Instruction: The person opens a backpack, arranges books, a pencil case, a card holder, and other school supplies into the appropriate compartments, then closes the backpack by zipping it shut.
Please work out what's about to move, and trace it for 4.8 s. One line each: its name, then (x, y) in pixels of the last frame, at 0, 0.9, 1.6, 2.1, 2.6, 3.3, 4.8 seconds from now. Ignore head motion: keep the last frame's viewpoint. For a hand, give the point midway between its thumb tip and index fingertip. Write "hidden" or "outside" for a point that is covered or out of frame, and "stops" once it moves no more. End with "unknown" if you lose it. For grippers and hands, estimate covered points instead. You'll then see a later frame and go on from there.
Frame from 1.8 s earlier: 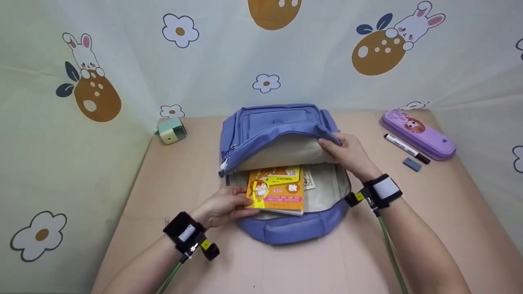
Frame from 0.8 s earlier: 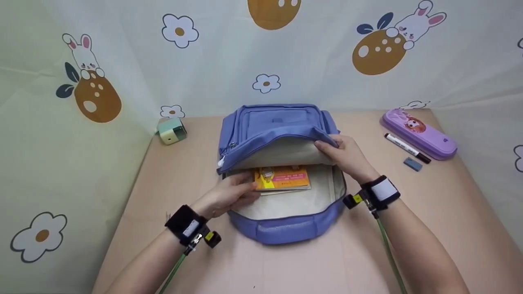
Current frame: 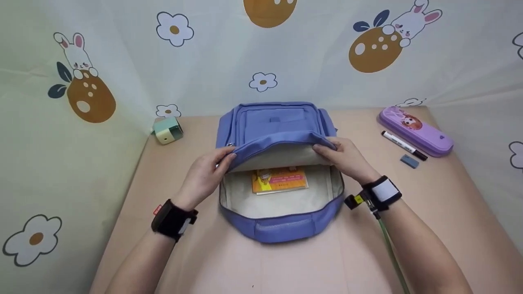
left hand: (234, 156) (238, 199) (240, 218) (243, 220) (216, 173) (213, 167) (213, 169)
right hand: (314, 153) (321, 188) (319, 208) (315, 212) (316, 213) (304, 199) (227, 169)

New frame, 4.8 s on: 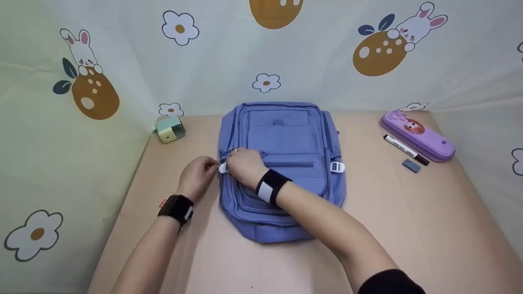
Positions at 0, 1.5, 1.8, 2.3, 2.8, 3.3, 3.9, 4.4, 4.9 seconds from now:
left hand: (215, 168) (212, 185) (214, 186) (213, 193) (212, 207) (213, 208) (216, 214) (237, 227) (237, 226)
right hand: (229, 169) (247, 212) (264, 223) (266, 211) (265, 217) (294, 219) (298, 210) (298, 205) (306, 211)

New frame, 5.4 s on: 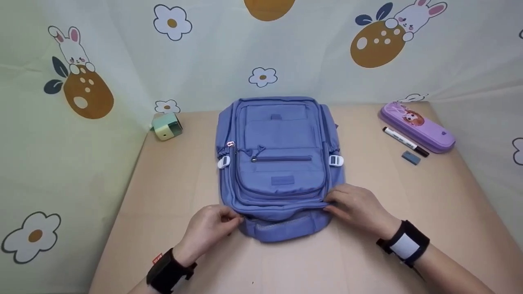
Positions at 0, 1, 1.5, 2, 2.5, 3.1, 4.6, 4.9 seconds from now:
left hand: (238, 224) (265, 229) (259, 228) (274, 229) (298, 225) (268, 213) (263, 210) (262, 211)
right hand: (323, 208) (321, 205) (331, 200) (327, 198) (327, 197) (327, 197) (315, 224) (330, 216)

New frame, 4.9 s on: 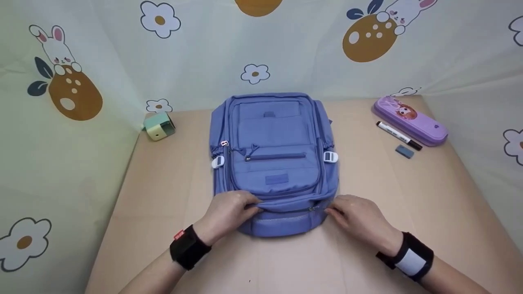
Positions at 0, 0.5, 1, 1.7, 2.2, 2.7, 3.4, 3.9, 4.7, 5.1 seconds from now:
left hand: (257, 209) (261, 209) (293, 211) (285, 210) (290, 212) (316, 203) (309, 199) stops
right hand: (325, 213) (327, 210) (321, 215) (337, 202) (340, 194) (340, 197) (342, 176) (337, 160) (333, 152) (333, 152)

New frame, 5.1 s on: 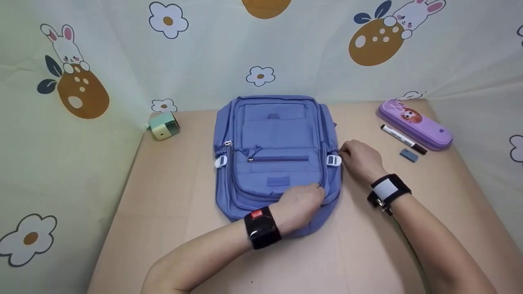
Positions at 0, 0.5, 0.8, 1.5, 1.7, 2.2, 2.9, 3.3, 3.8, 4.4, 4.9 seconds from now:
left hand: (313, 205) (313, 210) (276, 183) (223, 145) (225, 145) (224, 145) (219, 154) (220, 168) (221, 169) (222, 171) (222, 191)
right hand: (337, 155) (344, 150) (330, 151) (265, 153) (252, 148) (236, 146) (235, 149) (235, 150) (243, 178) (260, 207) (260, 203)

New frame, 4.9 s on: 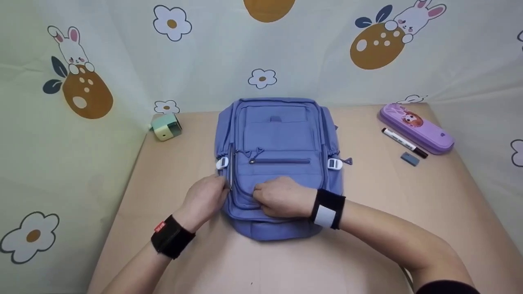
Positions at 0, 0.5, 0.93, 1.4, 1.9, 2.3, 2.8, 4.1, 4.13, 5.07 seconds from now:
left hand: (223, 192) (222, 194) (223, 194) (222, 197) (225, 206) (227, 204) (228, 207) (247, 211) (248, 212) (269, 216)
right hand: (260, 204) (266, 205) (289, 210) (290, 209) (293, 204) (286, 211) (279, 205) (315, 204) stops

